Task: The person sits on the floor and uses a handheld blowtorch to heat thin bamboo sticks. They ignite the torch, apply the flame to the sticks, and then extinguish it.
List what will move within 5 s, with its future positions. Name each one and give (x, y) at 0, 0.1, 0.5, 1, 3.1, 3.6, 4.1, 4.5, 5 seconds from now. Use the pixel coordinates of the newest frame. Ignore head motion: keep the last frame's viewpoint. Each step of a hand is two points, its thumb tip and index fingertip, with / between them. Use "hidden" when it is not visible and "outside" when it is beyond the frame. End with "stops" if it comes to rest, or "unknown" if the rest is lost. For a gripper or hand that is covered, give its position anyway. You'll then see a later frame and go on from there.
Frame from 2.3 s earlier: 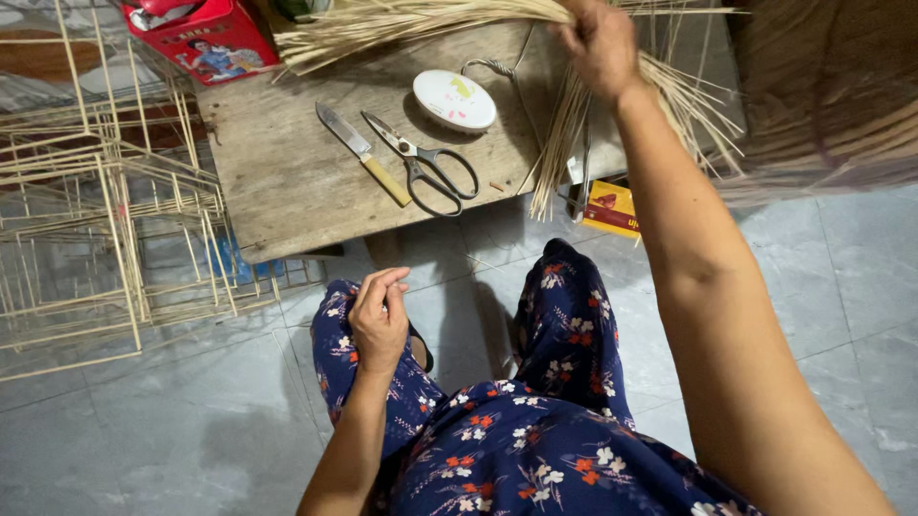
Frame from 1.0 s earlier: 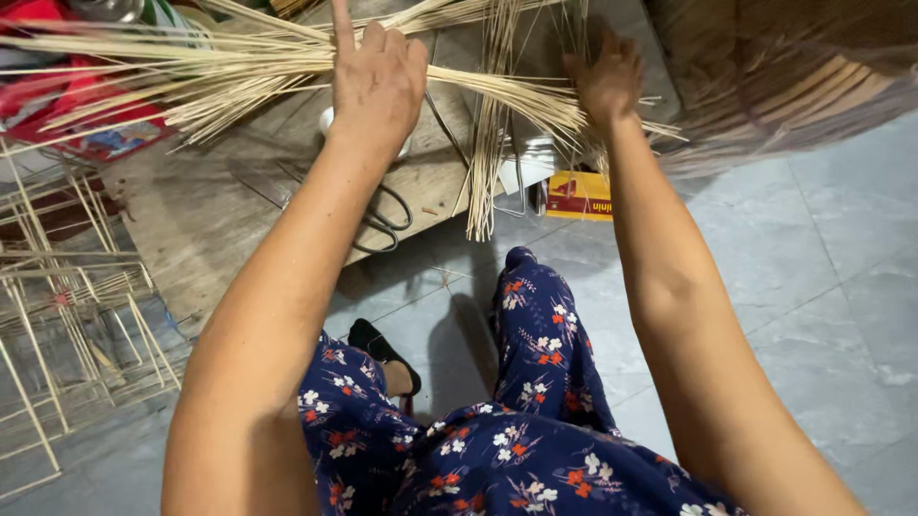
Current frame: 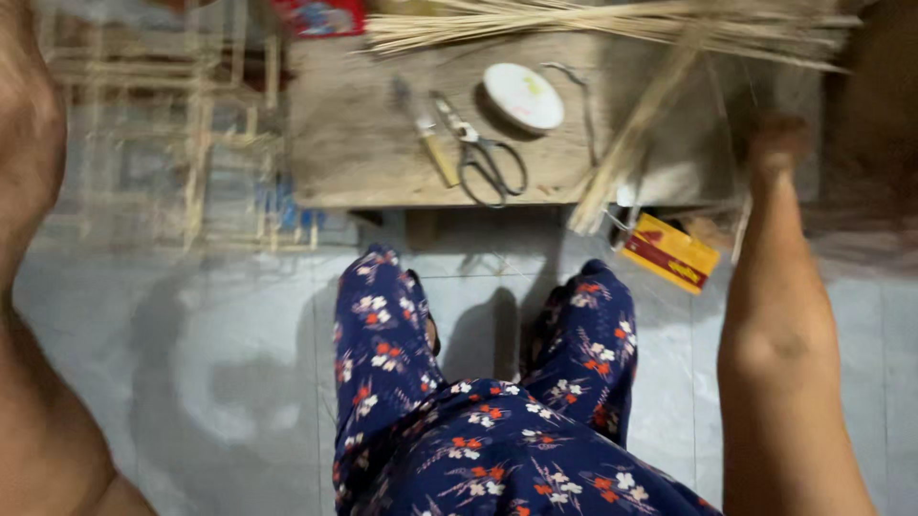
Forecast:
large bundle of long bamboo strips: (226, 294) (199, 317) (97, 403) (70, 402) outside stops
small bunch of thin bamboo sticks: (746, 215) (783, 100) (747, 98) (728, 94) hidden (813, 78) (553, 162) (506, 172) (525, 191)
right hand: (765, 86)/(770, 90) (760, 85)/(763, 88) (740, 88)/(735, 87) (719, 85)/(718, 95) (807, 68)/(796, 89) (795, 68)/(778, 66) (531, 177)/(516, 177) (486, 205)/(474, 206) (597, 163)/(589, 164)

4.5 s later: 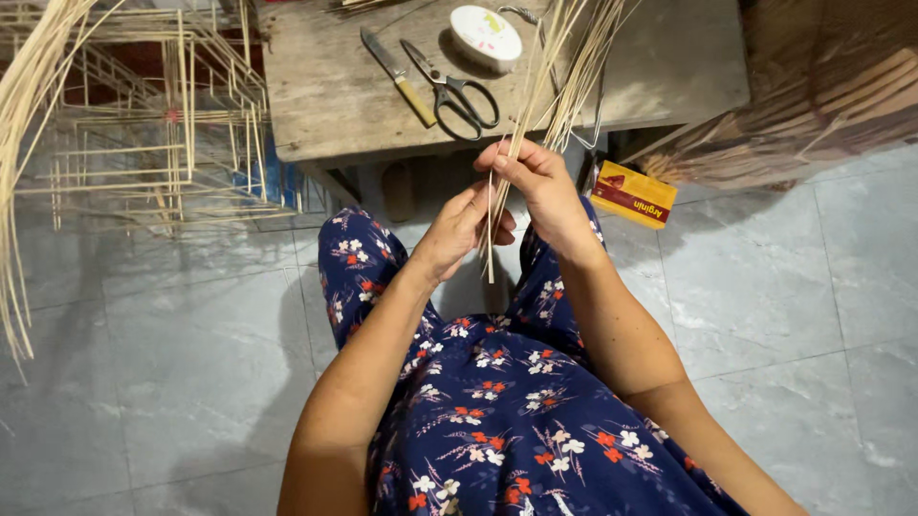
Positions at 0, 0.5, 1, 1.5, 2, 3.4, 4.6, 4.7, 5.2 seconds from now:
small bunch of thin bamboo sticks: (516, 129) (537, 145) (388, 98) (452, 126) (468, 133) (444, 142) (441, 149) (433, 151) (448, 160)
thin flexible tying strip: hidden hidden (500, 145) (380, 183) (451, 226) (450, 192) (441, 237) (448, 217) hidden
left hand: (485, 187)/(507, 195) (468, 212)/(476, 225) (396, 173)/(414, 179) (425, 203)/(424, 187) (419, 212)/(426, 172) (433, 201)/(435, 187) (437, 210)/(435, 200) (442, 214)/(441, 207) (449, 217)/(446, 213)
right hand: (500, 160)/(487, 163) (608, 104)/(599, 108) (510, 163)/(504, 157) (446, 183)/(435, 181) (446, 181)/(441, 198) (467, 173)/(466, 177) (448, 238)/(449, 249) (465, 214)/(459, 220) (455, 225)/(459, 238)

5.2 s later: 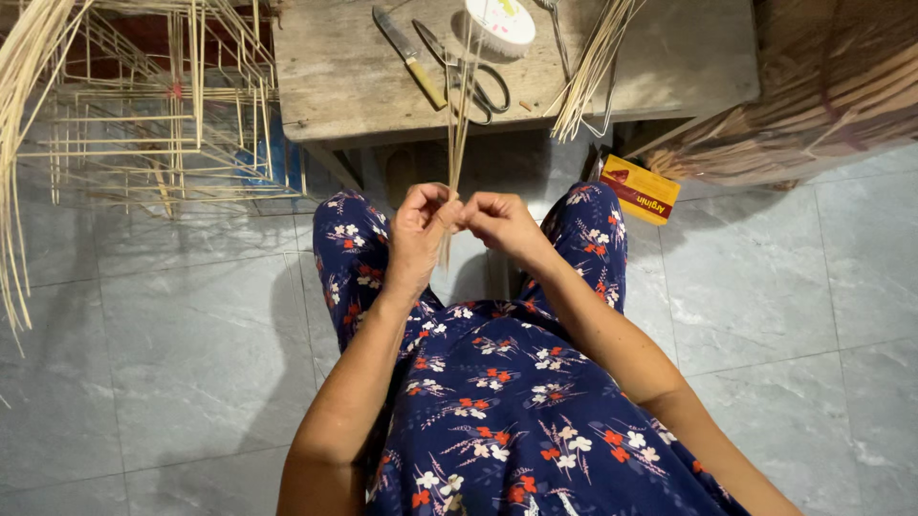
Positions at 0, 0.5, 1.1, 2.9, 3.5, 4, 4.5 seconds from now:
small bunch of thin bamboo sticks: (458, 143) (477, 157) (366, 180) outside outside (338, 23) (373, 65)
blue blowtorch on green gas canister: hidden hidden hidden outside outside outside (567, 208)
left hand: (458, 202)/(454, 198) (451, 227)/(445, 220) (386, 234)/(384, 231) (372, 126)/(383, 114) (365, 123)/(381, 112) (374, 127)/(374, 116) (384, 132)/(380, 124)
right hand: (462, 212)/(465, 225) (550, 103)/(544, 68) (686, 73)/(661, 105) unknown

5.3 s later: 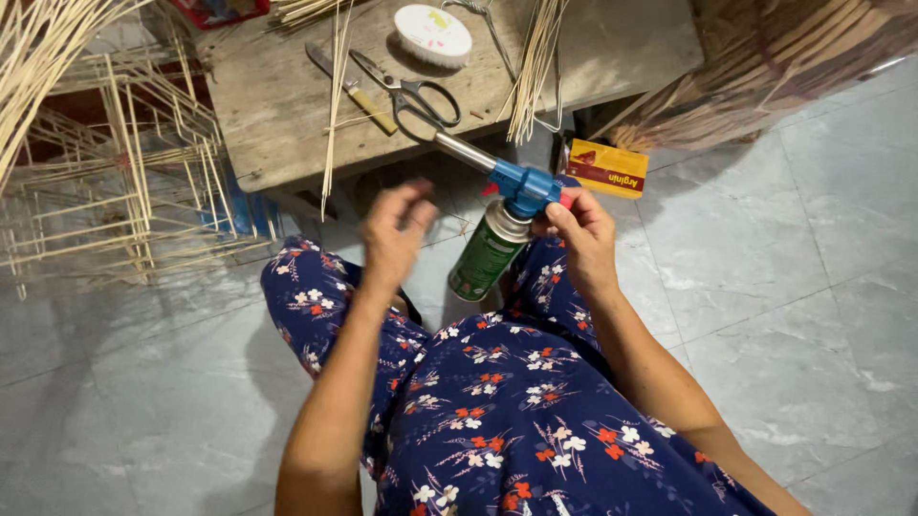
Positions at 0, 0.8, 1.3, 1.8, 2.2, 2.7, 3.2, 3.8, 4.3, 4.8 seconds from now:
blue blowtorch on green gas canister: (506, 222) (459, 261) (423, 229) (461, 237) (422, 223) (440, 236) (449, 239) stops
left hand: (427, 208)/(416, 182) (472, 291)/(433, 220) (455, 276)/(417, 217) (472, 277)/(439, 207) (431, 264)/(418, 204) (445, 270)/(429, 208) (461, 275)/(433, 212) (465, 275)/(414, 191) (463, 267)/(417, 193) (460, 264)/(397, 182)
right hand: (553, 207)/(547, 197) (519, 236)/(505, 252) (539, 217)/(519, 233) (511, 218)/(500, 226) (510, 223)/(499, 230) (511, 227)/(498, 227) (504, 234)/(492, 225) (478, 241)/(491, 234) (472, 239)/(493, 238) (473, 235)/(490, 236)

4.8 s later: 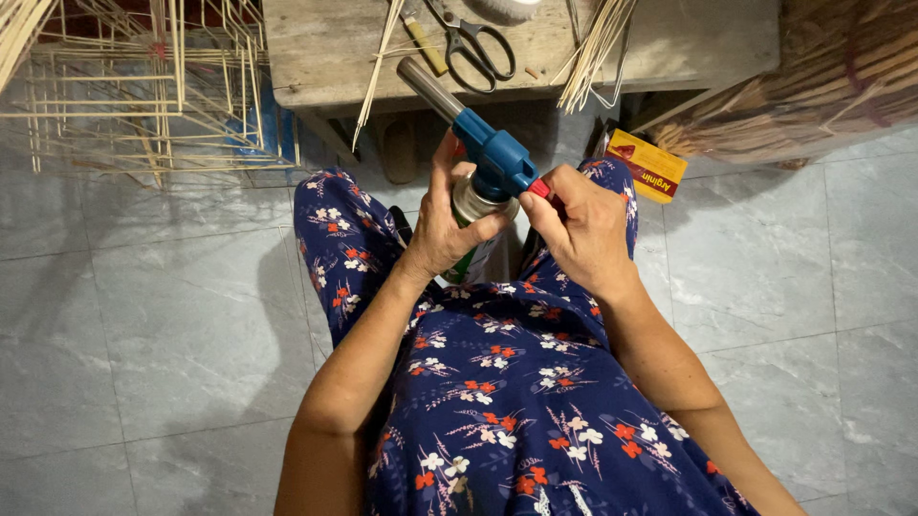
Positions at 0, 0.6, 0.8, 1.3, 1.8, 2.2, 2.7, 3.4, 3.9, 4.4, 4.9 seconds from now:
blue blowtorch on green gas canister: (485, 195) (483, 192) (484, 186) (481, 180) (482, 179) (484, 179) (480, 181) (483, 187) (486, 202) (511, 215) (527, 198)
left hand: (501, 224)/(453, 126) (505, 210)/(447, 125) (512, 203)/(451, 124) (517, 200)/(433, 111) (515, 198)/(435, 117) (514, 194)/(450, 127) (509, 193)/(455, 130) (516, 206)/(464, 127) (513, 221)/(481, 152) (521, 248)/(489, 138) (513, 272)/(478, 163)
right hand: (526, 195)/(542, 201) (540, 180)/(528, 209) (549, 168)/(533, 198) (556, 149)/(531, 184) (556, 149)/(532, 184) (544, 156)/(534, 180) (529, 171)/(538, 175) (513, 201)/(536, 196) (501, 235)/(531, 236) (491, 274)/(506, 157) (506, 223)/(533, 138)

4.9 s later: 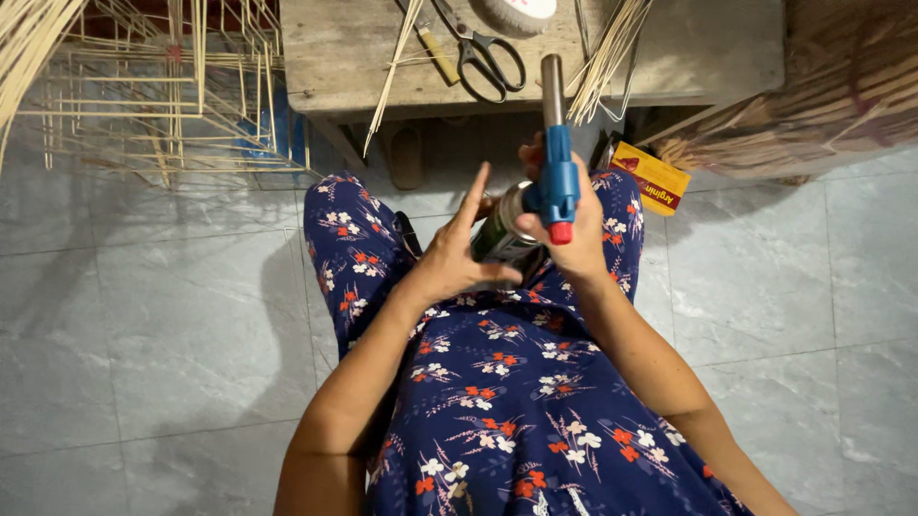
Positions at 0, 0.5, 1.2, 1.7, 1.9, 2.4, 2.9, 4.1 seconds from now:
blue blowtorch on green gas canister: (534, 205) (519, 207) (522, 208) (522, 197) (524, 196) (524, 189) (497, 180) (482, 171)
left hand: (517, 277)/(486, 169) (510, 265)/(499, 193) (513, 261)/(500, 185) (513, 256)/(496, 178) (514, 257)/(498, 177) (528, 251)/(493, 160) (520, 213)/(463, 122) (520, 186)/(454, 125)
right hand: (513, 228)/(541, 146) (495, 214)/(512, 174) (491, 213)/(511, 166) (491, 212)/(515, 141) (498, 206)/(512, 142) (493, 206)/(502, 147) (526, 189)/(548, 186) (498, 194)/(522, 189)

